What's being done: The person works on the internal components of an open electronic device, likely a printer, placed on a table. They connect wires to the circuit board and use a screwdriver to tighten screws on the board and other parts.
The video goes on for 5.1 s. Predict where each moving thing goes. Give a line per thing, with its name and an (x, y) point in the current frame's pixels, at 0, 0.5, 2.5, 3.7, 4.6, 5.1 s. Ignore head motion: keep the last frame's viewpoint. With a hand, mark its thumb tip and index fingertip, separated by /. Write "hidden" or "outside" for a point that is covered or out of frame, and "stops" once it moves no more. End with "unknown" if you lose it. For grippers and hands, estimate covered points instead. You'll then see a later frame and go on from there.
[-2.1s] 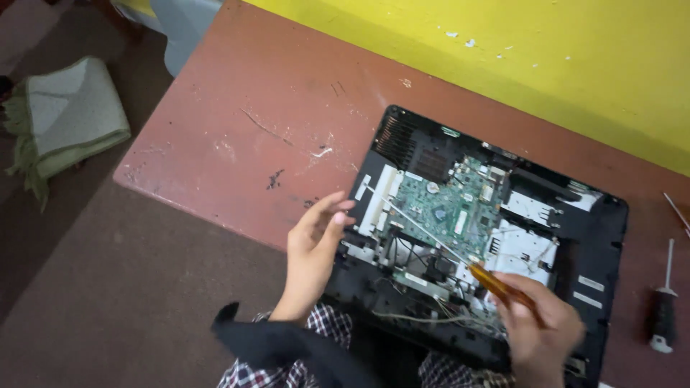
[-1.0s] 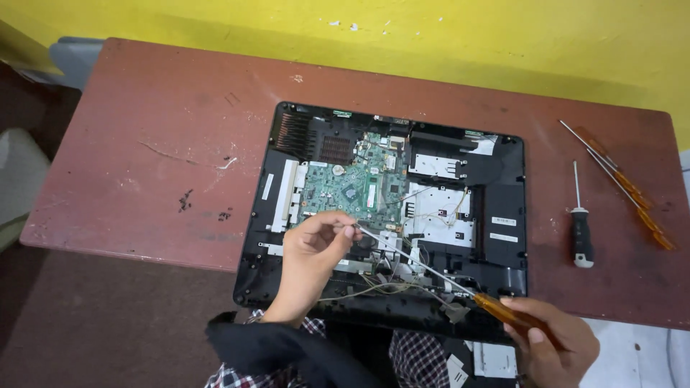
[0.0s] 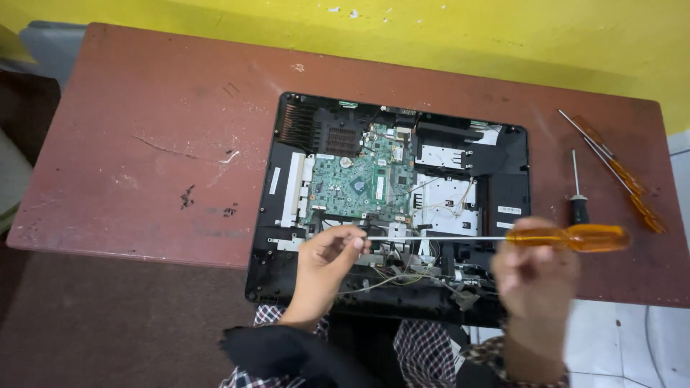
long screwdriver with orange handle: (510, 238) (503, 248) (568, 169) (498, 132) (469, 135) (448, 122)
left hand: (361, 244)/(365, 235) (355, 242)/(361, 231) (450, 359)/(465, 337) (386, 158)/(387, 150) stops
right hand: (533, 253)/(519, 227) (494, 246)/(475, 248) (580, 160)/(558, 169) (496, 125)/(479, 136) (450, 130)/(448, 144) (432, 126)/(429, 134)

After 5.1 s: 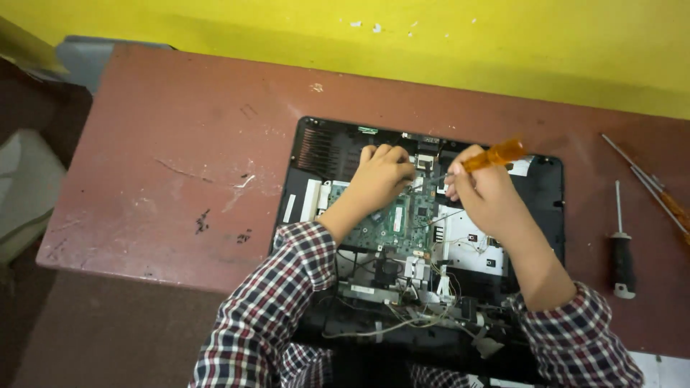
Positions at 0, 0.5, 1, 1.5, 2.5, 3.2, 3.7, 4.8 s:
long screwdriver with orange handle: (474, 163) (451, 160) (459, 166) (462, 165) (451, 173) (453, 170) (455, 171) (461, 167)
left hand: (405, 185)/(408, 180) (430, 186)/(426, 180) (428, 188)/(432, 184) (440, 177)/(445, 169) (438, 175)/(437, 182) (441, 175)/(443, 185) (440, 178)/(452, 177) (460, 173)/(471, 175)
right hand: (456, 166)/(453, 173) (436, 174)/(441, 182) (498, 170)/(472, 156) (499, 176)/(464, 139) (514, 186)/(462, 150) (473, 168)/(481, 150) (494, 175)/(469, 156) (512, 178)/(475, 163)

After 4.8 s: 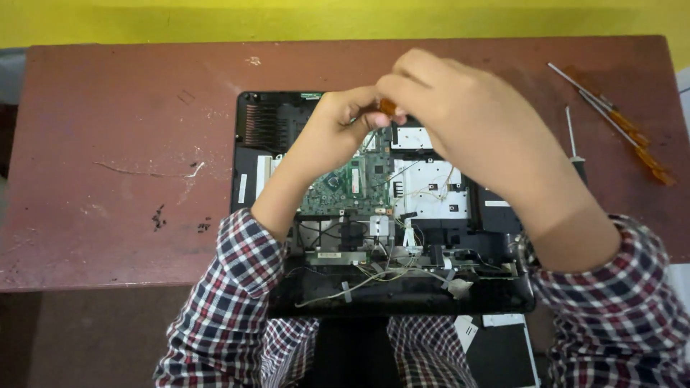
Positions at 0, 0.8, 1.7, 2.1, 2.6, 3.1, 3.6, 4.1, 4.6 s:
long screwdriver with orange handle: (386, 107) (383, 104) (365, 210) (353, 227) (361, 224) stops
thin black wire: (402, 170) (402, 170) (386, 179) (379, 182) (373, 152) (366, 147) (366, 149) stops
left hand: (389, 115)/(401, 115) (397, 125)/(407, 93) (373, 230)/(370, 208) (345, 243)/(342, 228) (348, 238)/(344, 225) (353, 236)/(348, 224) (350, 231)/(345, 237) stops
right hand: (435, 108)/(394, 98) (424, 95)/(394, 86) (376, 199)/(376, 189) (378, 187)/(376, 186) (373, 151)/(366, 144) (367, 145)/(362, 143) (363, 148)/(363, 146) (365, 151)/(360, 146) (365, 165)/(361, 151)

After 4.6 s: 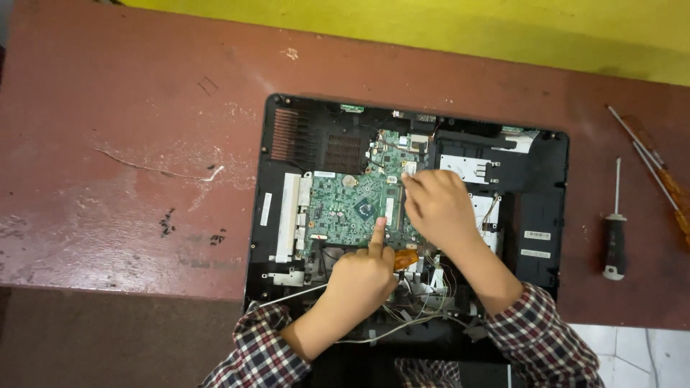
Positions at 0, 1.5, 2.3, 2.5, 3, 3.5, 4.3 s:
thin black wire: (406, 181) (414, 151) (409, 151) (406, 154) (415, 150) (411, 168) hidden
left hand: (380, 267)/(374, 275) (385, 276)/(381, 260) (380, 271)/(378, 255) (381, 273)/(379, 256) (386, 278)/(382, 263) (386, 275)/(382, 262) (380, 265)/(374, 263)
right hand: (406, 195)/(403, 178) (401, 164)/(399, 159) (401, 162)/(400, 161) (398, 163)/(402, 161) (406, 151)/(408, 148) (404, 178)/(407, 172) (413, 174)/(398, 169)

